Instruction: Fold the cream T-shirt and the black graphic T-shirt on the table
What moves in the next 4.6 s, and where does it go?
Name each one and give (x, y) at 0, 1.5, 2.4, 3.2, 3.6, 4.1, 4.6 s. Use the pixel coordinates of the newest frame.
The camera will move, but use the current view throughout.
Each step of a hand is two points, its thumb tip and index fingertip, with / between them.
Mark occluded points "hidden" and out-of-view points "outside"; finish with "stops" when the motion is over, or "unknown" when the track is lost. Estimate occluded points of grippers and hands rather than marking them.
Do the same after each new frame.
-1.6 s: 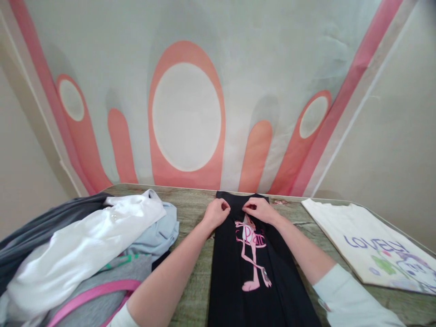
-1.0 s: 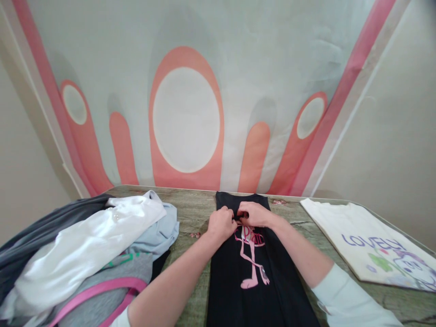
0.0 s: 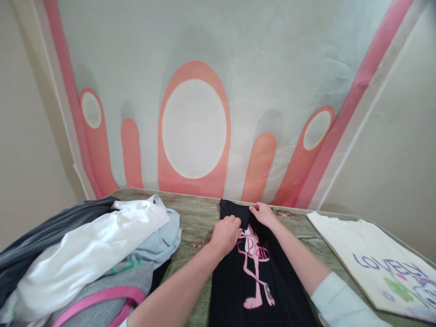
left hand: (242, 230)/(239, 229) (230, 206)/(227, 202) (229, 199)/(226, 202) (227, 195)/(222, 200) (223, 198)/(222, 197) (235, 215)/(234, 210) (239, 215)/(236, 207)
right hand: (251, 207)/(252, 209) (248, 208)/(248, 206) (249, 209)/(248, 206) (249, 209)/(249, 206) (249, 209)/(249, 206) (249, 209)/(249, 206) (270, 211)/(267, 207)

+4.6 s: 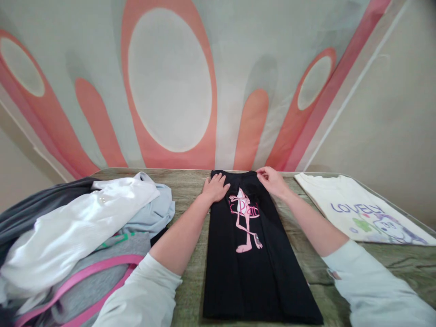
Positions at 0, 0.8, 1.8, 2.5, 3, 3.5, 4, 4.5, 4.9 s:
left hand: (229, 184)/(226, 177) (251, 203)/(261, 196) (259, 212)/(267, 203) (267, 221)/(269, 208) (238, 232)/(236, 211) (241, 266)/(240, 233) (224, 292)/(231, 258) (205, 325)/(215, 317) (203, 322)/(216, 310)
right hand: (259, 177)/(256, 174) (280, 272)/(266, 236) (293, 265)/(276, 243) (312, 274)/(306, 287) (293, 275)/(275, 249) (298, 276)/(281, 265) (305, 290)/(292, 285) outside/(310, 314) outside/(308, 313)

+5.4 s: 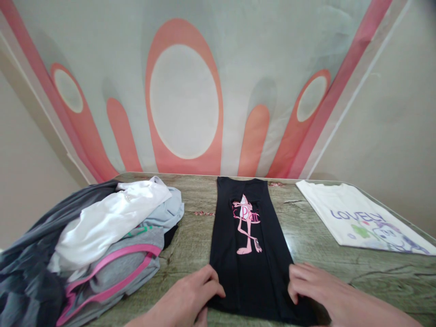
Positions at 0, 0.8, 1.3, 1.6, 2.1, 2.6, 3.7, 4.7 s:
black T-shirt with pink panther graphic: (247, 227) (248, 227) (247, 229) (247, 229) (260, 240) stops
left hand: (196, 313)/(226, 301) (219, 313)/(231, 313) (221, 301)/(221, 301) unknown
right hand: outside/(300, 309) (305, 301)/(280, 262) (264, 227)/(258, 223) (260, 191)/(250, 188) (299, 216)/(295, 219) unknown

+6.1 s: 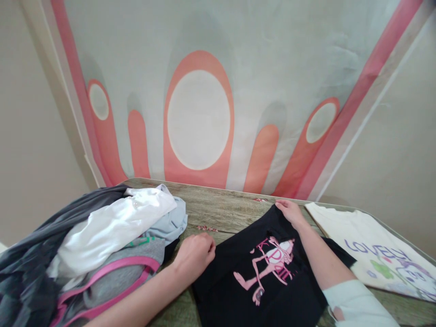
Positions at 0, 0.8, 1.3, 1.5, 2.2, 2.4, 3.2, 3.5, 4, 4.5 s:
black T-shirt with pink panther graphic: (268, 269) (268, 268) (268, 269) (268, 269) (267, 269) (266, 268) (264, 257) (263, 255) (266, 257) (258, 248)
left hand: (212, 247)/(211, 252) (232, 280)/(239, 252) unknown
right hand: (277, 204)/(276, 202) (278, 204)/(277, 200) (282, 203)/(281, 201) (283, 210)/(286, 212) (277, 206)/(278, 209) (279, 206)/(279, 208) (276, 209)/(274, 207) (266, 206)/(262, 201) (268, 208)/(274, 208) (255, 209)/(252, 203)

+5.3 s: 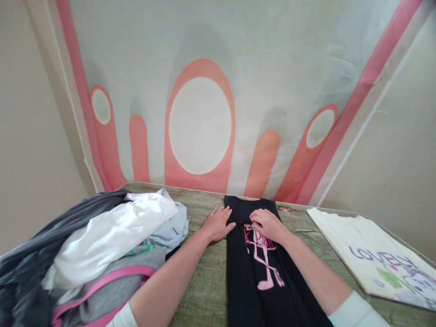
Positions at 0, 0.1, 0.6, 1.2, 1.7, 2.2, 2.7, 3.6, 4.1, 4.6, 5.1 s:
black T-shirt with pink panther graphic: (262, 255) (263, 255) (262, 254) (261, 253) (261, 254) (259, 253) (259, 250) (259, 250) (260, 250) (256, 250) (253, 253)
left hand: (235, 224)/(233, 210) (236, 226)/(233, 210) (237, 225)/(232, 209) (227, 202)/(226, 195) (231, 197)/(228, 196) (233, 198)/(233, 199) (237, 206)/(237, 199) (233, 203)/(233, 196) (256, 217)/(258, 207) (269, 230)/(267, 228) (266, 230)/(267, 222)
right hand: (256, 221)/(252, 223) (258, 220)/(251, 221) (258, 224)/(246, 226) (261, 222)/(248, 223) (269, 212)/(267, 205) (268, 213)/(270, 204) (283, 206)/(280, 198) (258, 209)/(252, 206) (283, 204)/(278, 199) (280, 207)/(274, 199) (273, 202)/(268, 198)

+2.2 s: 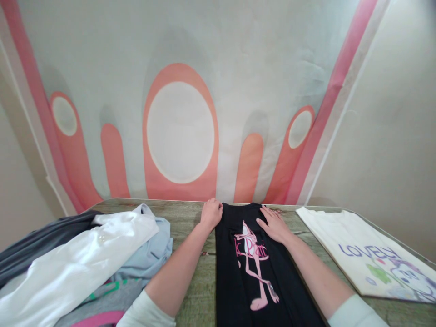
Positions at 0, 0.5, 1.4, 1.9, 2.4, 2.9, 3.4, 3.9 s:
left hand: (221, 208)/(221, 208) (226, 216)/(226, 208) (222, 213)/(222, 205) (247, 226)/(247, 215) (260, 241)/(259, 237) (258, 241)/(258, 230) unknown
right hand: (259, 220)/(260, 209) (273, 211)/(269, 202) (248, 217)/(242, 214) (273, 208)/(268, 203) (270, 212)/(264, 203) (264, 207)/(258, 203) (260, 205)/(258, 203) (261, 200)/(261, 202)

